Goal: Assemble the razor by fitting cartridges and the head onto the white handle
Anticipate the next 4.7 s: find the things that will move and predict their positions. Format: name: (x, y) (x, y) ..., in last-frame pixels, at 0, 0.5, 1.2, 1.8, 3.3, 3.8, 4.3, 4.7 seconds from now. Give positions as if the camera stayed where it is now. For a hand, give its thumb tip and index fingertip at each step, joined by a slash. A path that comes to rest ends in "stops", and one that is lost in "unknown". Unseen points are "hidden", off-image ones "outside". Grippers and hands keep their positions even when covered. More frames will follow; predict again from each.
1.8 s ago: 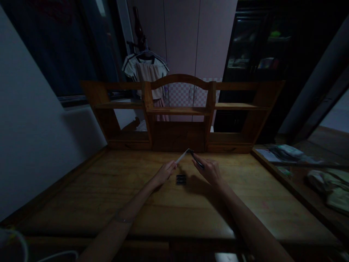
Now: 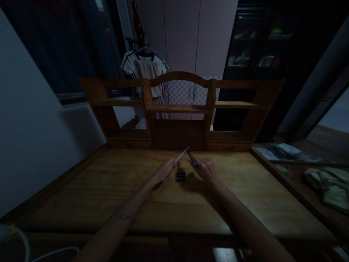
right hand: (192, 162)/(190, 155) (197, 157)/(195, 151) (191, 163)/(189, 157) (191, 162)/(190, 156) (194, 161)/(192, 156) stops

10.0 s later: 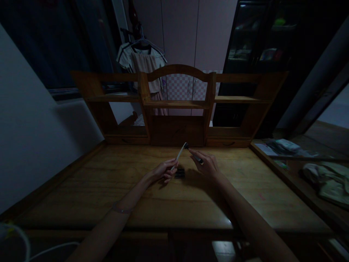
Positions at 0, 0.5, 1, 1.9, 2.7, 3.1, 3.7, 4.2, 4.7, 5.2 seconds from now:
slim white toothbrush-like handle: (178, 157) (178, 155) (177, 154) (175, 152) stops
left hand: (177, 162)/(177, 166) (177, 160)/(177, 166) (177, 159)/(177, 163) (176, 157)/(174, 159) (172, 154)/(172, 160) stops

